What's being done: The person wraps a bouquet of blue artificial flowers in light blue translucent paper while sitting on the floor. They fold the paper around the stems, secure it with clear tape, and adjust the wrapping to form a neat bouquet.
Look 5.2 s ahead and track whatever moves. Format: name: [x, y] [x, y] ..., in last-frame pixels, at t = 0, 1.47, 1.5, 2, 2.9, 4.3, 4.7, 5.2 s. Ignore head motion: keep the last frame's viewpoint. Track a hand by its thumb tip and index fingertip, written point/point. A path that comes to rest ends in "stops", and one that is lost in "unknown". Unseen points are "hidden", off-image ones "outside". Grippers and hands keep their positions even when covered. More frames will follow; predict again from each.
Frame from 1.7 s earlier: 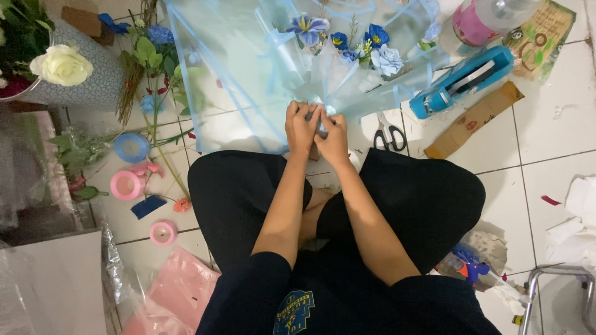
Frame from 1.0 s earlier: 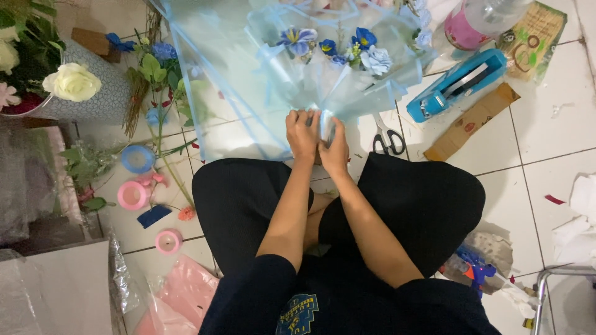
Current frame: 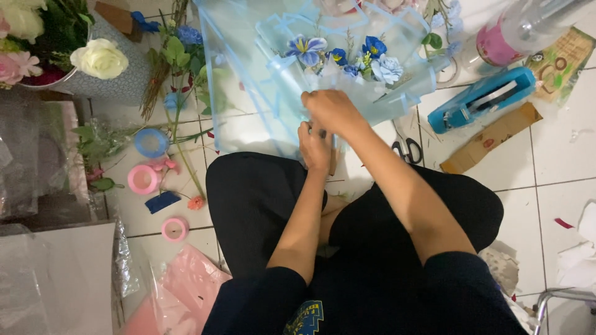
blue flower bouquet in light blue paper: [343, 71] [341, 77] [342, 77] [349, 73] [359, 84] [346, 77] [348, 79] [350, 80]
right hand: [320, 123]/[314, 107] [325, 38]/[332, 60] [331, 36]/[332, 58] [326, 79]/[339, 85] [391, 232]/[387, 237] [476, 109]/[495, 114] [455, 120]/[448, 126] [459, 129]/[452, 131]

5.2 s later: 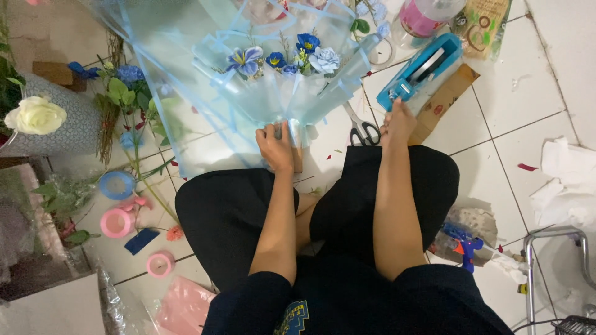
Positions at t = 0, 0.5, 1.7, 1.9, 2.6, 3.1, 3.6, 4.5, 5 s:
strip of clear tape: hidden [377, 108] [383, 86] [317, 94] [259, 112] [260, 119] [259, 120] [259, 117] [271, 119]
left hand: [284, 123]/[278, 134] [284, 122]/[278, 134] [283, 122]/[276, 133] [280, 121]/[274, 134] [277, 124]/[275, 130] [280, 128]/[275, 131] [280, 128]/[275, 126] [264, 126]/[264, 123] [269, 120]/[267, 120]
right hand: [399, 99]/[395, 102] [379, 106]/[374, 110] [379, 91]/[382, 76] [321, 122]/[320, 86] [267, 134]/[259, 113] [283, 117]/[254, 128] [280, 117]/[251, 127] [281, 117]/[249, 123] [293, 120]/[268, 109]

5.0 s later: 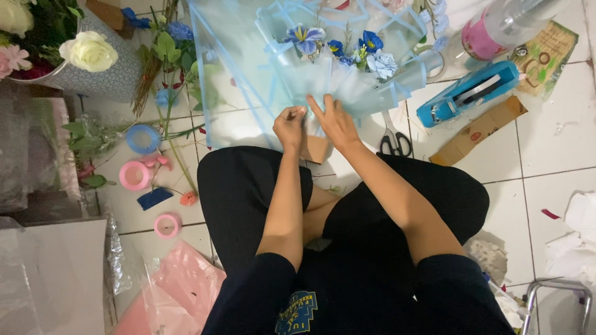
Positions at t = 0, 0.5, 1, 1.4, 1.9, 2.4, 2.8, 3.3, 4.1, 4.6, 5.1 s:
strip of clear tape: [306, 108] [315, 111] [319, 115] [321, 114] hidden hidden hidden hidden hidden hidden hidden
right hand: [328, 114]/[308, 97] [337, 119]/[333, 115] [345, 115]/[341, 109] [340, 118]/[336, 114] [301, 92]/[308, 84] [332, 70]/[336, 76] [312, 138]/[316, 119] [308, 142]/[315, 115] [313, 143]/[317, 118] [315, 143]/[317, 118] [309, 141]/[318, 120]

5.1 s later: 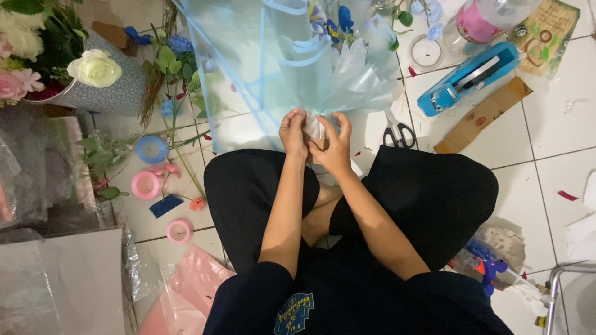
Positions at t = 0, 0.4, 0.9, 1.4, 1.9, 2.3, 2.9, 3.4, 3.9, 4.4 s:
blue flower bouquet in light blue paper: [331, 56] [325, 55] [320, 50] [320, 61] [321, 59] [313, 61] [314, 67] [313, 70] stops
left hand: [305, 113]/[301, 110] [304, 114]/[302, 113] [303, 112]/[295, 105] [294, 120]/[280, 114] [303, 70]/[293, 74] [286, 74]/[274, 70] [328, 143]/[315, 125] [331, 150]/[316, 124] [294, 89]/[287, 80] [312, 114]/[308, 117]
right hand: [310, 140]/[317, 117] [316, 140]/[320, 116] [316, 139]/[323, 114] [307, 145]/[313, 116] [301, 139]/[310, 115] [314, 129]/[318, 114] [308, 109]/[311, 105] [325, 108]/[323, 105] [313, 156]/[313, 127] [320, 154]/[317, 128]

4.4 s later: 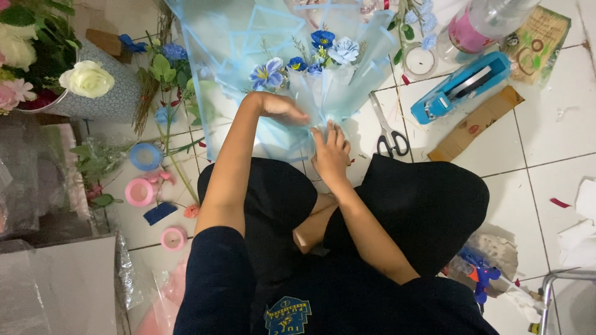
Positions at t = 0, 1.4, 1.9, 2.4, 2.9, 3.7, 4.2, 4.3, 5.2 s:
blue flower bouquet in light blue paper: [309, 74] [309, 78] [308, 76] [284, 77] [265, 89] [266, 75] stops
left hand: [309, 116]/[305, 120] [319, 147]/[312, 128] [310, 142]/[310, 131] [304, 159]/[322, 130] [324, 155]/[329, 108] [321, 149]/[327, 101] [321, 119]/[330, 100] stops
right hand: [317, 156]/[314, 130] [320, 157]/[321, 129] [320, 159]/[324, 132] [321, 156]/[338, 113] [341, 141]/[347, 91] [434, 77]/[438, 78] [406, 101]/[407, 100] [409, 102]/[418, 103] [417, 96]/[425, 104]

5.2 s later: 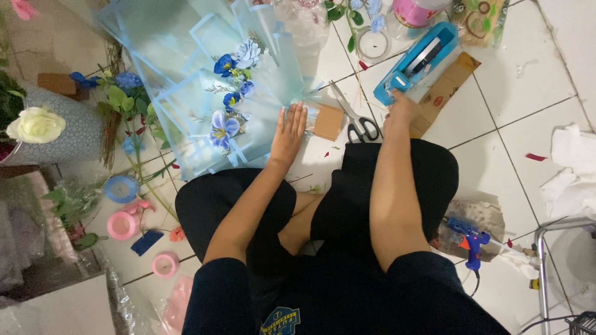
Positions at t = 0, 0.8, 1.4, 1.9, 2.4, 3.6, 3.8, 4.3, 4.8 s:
strip of clear tape: [389, 91] [314, 111] [316, 118] [314, 126] [315, 129] [313, 126] [314, 128] [312, 121] [312, 113]
left hand: [300, 126]/[306, 108] [301, 130]/[312, 110] [304, 129]/[312, 109] [305, 129]/[313, 109] [305, 128]/[313, 108] [310, 117]/[316, 103] [308, 116]/[315, 106] [295, 103]/[306, 96] [303, 96]/[314, 78]
right hand: [393, 87]/[402, 93] [316, 124]/[320, 111] [319, 122]/[321, 117] [312, 133]/[328, 122] [311, 137]/[315, 136] [314, 135]/[315, 135] [314, 136]/[313, 136] [314, 126]/[318, 133] [313, 119]/[328, 124]

